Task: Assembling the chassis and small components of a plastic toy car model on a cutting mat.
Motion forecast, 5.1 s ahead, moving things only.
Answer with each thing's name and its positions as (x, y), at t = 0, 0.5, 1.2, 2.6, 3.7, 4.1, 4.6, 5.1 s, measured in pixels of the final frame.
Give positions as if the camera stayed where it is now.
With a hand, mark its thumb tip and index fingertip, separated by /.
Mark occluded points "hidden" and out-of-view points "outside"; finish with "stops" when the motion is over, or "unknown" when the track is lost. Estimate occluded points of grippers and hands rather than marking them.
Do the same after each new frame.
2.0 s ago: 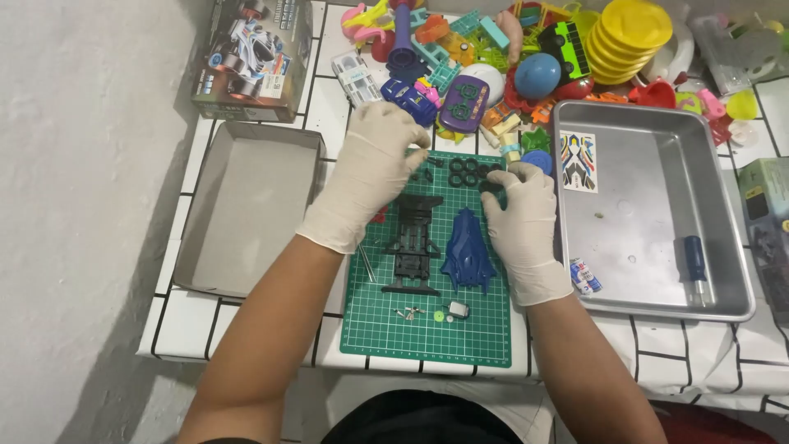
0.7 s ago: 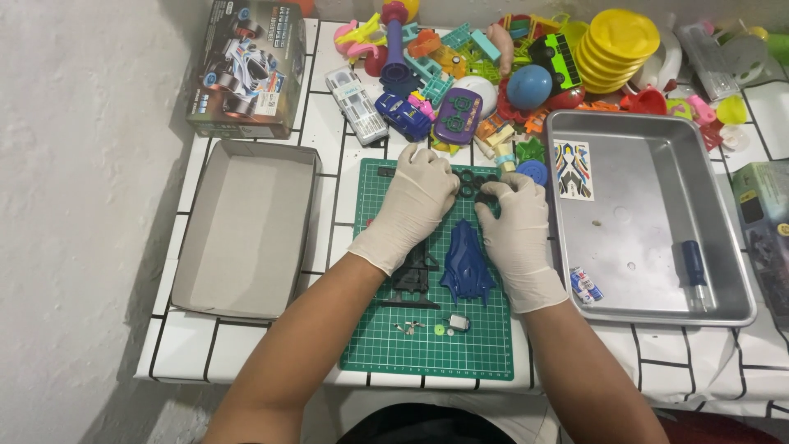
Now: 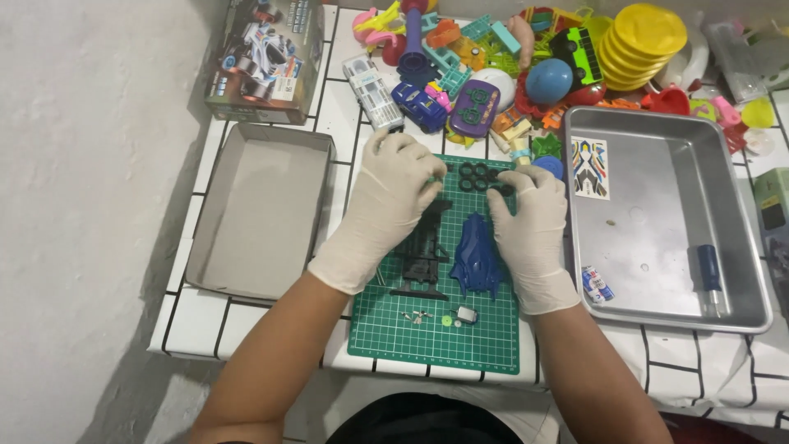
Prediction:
small red roller: (389, 221) (389, 221) (389, 221) hidden (454, 202) (453, 204) (452, 202) (421, 197)
left hand: (439, 185)/(438, 177) (378, 258)/(373, 254) (376, 259)/(370, 253) (427, 198)/(418, 189) (427, 215)/(429, 184) (426, 218)/(429, 195) (427, 220)/(429, 195) (422, 195)/(408, 199)
right hand: (495, 192)/(502, 180) (494, 191)/(497, 179) (498, 194)/(494, 181) (458, 211)/(459, 186) (458, 202)/(454, 192) (456, 204)/(452, 196) (455, 203)/(452, 193) (431, 206)/(432, 186)

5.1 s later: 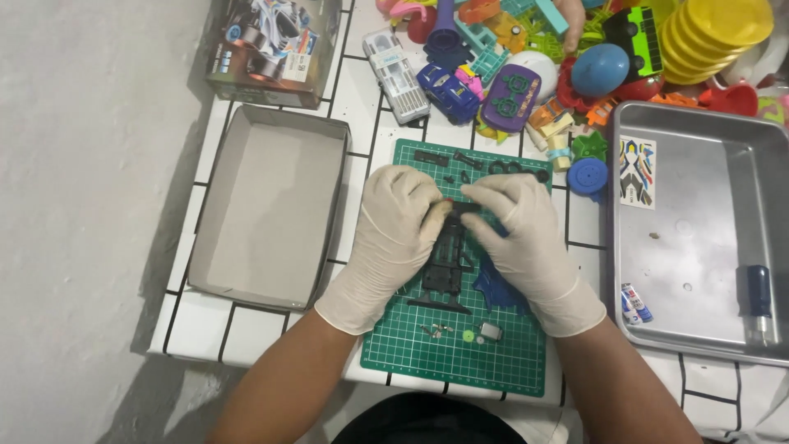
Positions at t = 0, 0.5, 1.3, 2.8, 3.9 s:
small red roller: (448, 201) (409, 225) hidden hidden hidden
left hand: (452, 202)/(436, 206) (402, 235)/(395, 225) (506, 185)/(505, 181) (513, 197)/(514, 173) (514, 202)/(517, 176)
right hand: (460, 213)/(463, 192) (531, 187)/(528, 174) (532, 203)/(534, 193) (507, 200)/(525, 182) (503, 205)/(519, 183)

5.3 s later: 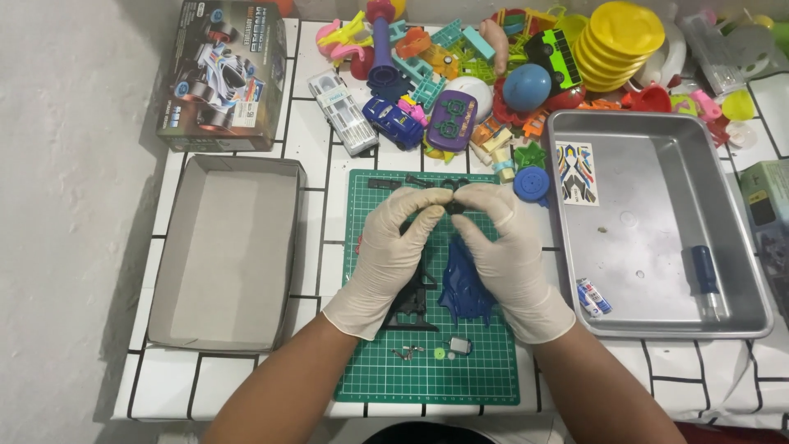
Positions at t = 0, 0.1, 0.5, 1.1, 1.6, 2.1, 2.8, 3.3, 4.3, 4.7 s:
black wheel rim: hidden hidden hidden (491, 205) (489, 212) (465, 206) (455, 211) stops
left hand: (444, 204)/(448, 193) (429, 196)/(429, 178) (430, 199)/(429, 186) (463, 213)/(465, 205) (458, 210)/(462, 206) (446, 207)/(445, 188) (449, 210)/(454, 186) (460, 219)/(461, 190) (454, 216)/(458, 195) (453, 214)/(456, 197)
right hand: (451, 214)/(454, 190) (464, 208)/(468, 186) (446, 223)/(446, 217) (507, 211)/(493, 206) (490, 221)/(489, 208) (464, 215)/(466, 194) (454, 215)/(461, 197) (456, 214)/(465, 192) (455, 216)/(463, 199) (456, 216)/(464, 206)

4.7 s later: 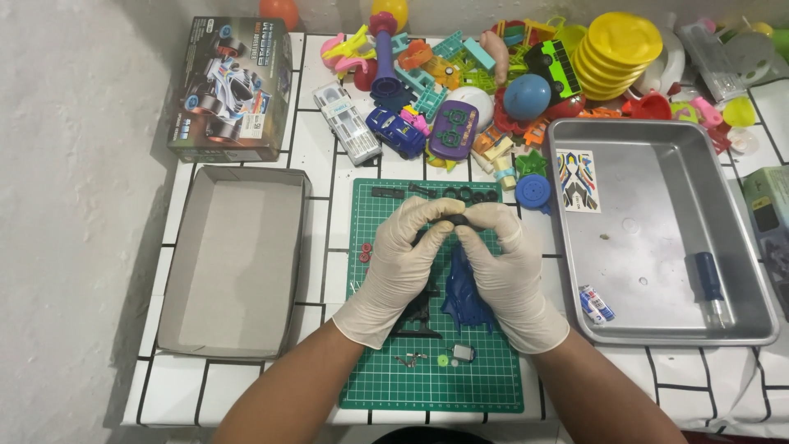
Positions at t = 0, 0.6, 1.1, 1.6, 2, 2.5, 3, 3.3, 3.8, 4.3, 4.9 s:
black rubber tire: (456, 220) (474, 210) (463, 227) (475, 231) stops
black rubber tire: (450, 192) (450, 192) (450, 192) (446, 196) (442, 199) (439, 203) (448, 213) (453, 214) (454, 219) stops
black wheel rim: (456, 220) (474, 210) (463, 227) (475, 231) stops
black wheel rim: (478, 196) (478, 196) (478, 196) (478, 196) (485, 223) (487, 212) (459, 217) stops
left hand: (455, 222)/(458, 205) (448, 213)/(449, 196) (437, 207)/(439, 194) (456, 187)/(455, 180) (447, 196)/(446, 193) (439, 206)/(447, 181) (448, 215)/(454, 190) (451, 218)/(455, 194) (447, 219)/(451, 194) (457, 227)/(456, 199) (456, 227)/(457, 202)
right hand: (458, 224)/(466, 214) (470, 216)/(475, 191) (466, 230)/(463, 221) (498, 215)/(486, 196) (478, 223)/(482, 213) (478, 212)/(480, 195) (453, 222)/(462, 202) (452, 221)/(462, 203) (454, 225)/(468, 198) (452, 226)/(465, 202) (451, 226)/(463, 204)

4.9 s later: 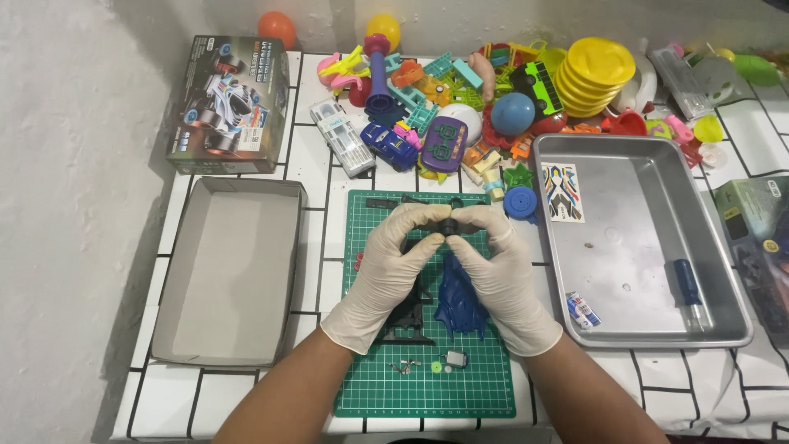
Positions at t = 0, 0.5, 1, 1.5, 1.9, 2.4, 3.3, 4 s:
black rubber tire: (448, 227) (448, 228) (446, 225) (467, 215) (481, 230) hidden hidden hidden
black rubber tire: (456, 202) (456, 202) (456, 202) (456, 202) (456, 202) (451, 208) (438, 222) (442, 221)
black wheel rim: (448, 227) (448, 227) (446, 225) (467, 215) (482, 230) hidden hidden hidden
black wheel rim: hidden hidden hidden hidden (483, 206) (473, 212) (448, 225) (449, 228)
left hand: (447, 234)/(447, 211) (447, 234)/(447, 213) (445, 229)/(444, 211) (440, 224)/(440, 205) (449, 218)/(456, 205) (455, 208)/(458, 203) (436, 224)/(440, 201) (440, 226)/(440, 203)
right hand: (442, 234)/(453, 213) (442, 235)/(454, 216) (442, 229)/(449, 212) (465, 227)/(471, 206) (472, 238)/(471, 221) (489, 226)/(481, 207) (445, 228)/(454, 206) (449, 231)/(461, 200)

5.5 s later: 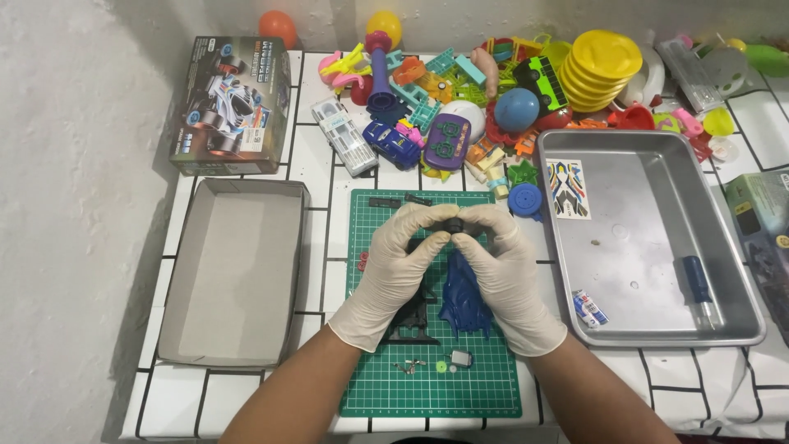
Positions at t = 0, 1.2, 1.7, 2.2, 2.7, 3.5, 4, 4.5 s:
black rubber tire: (455, 226) (481, 203) (451, 212) stops
black wheel rim: (455, 226) (481, 203) (451, 212) stops
left hand: (452, 232)/(452, 211) (408, 205)/(409, 179) (419, 212)/(429, 204) (444, 244)/(452, 227) (440, 236)/(458, 206) (419, 202)/(421, 182) (375, 197)/(380, 178) (369, 198)/(377, 180)
right hand: (452, 232)/(463, 215) (479, 215)/(486, 199) (480, 216)/(464, 210) (477, 227)/(470, 216) (466, 232)/(464, 214) (476, 220)/(467, 207) (478, 224)/(463, 212) (481, 226)/(463, 207)

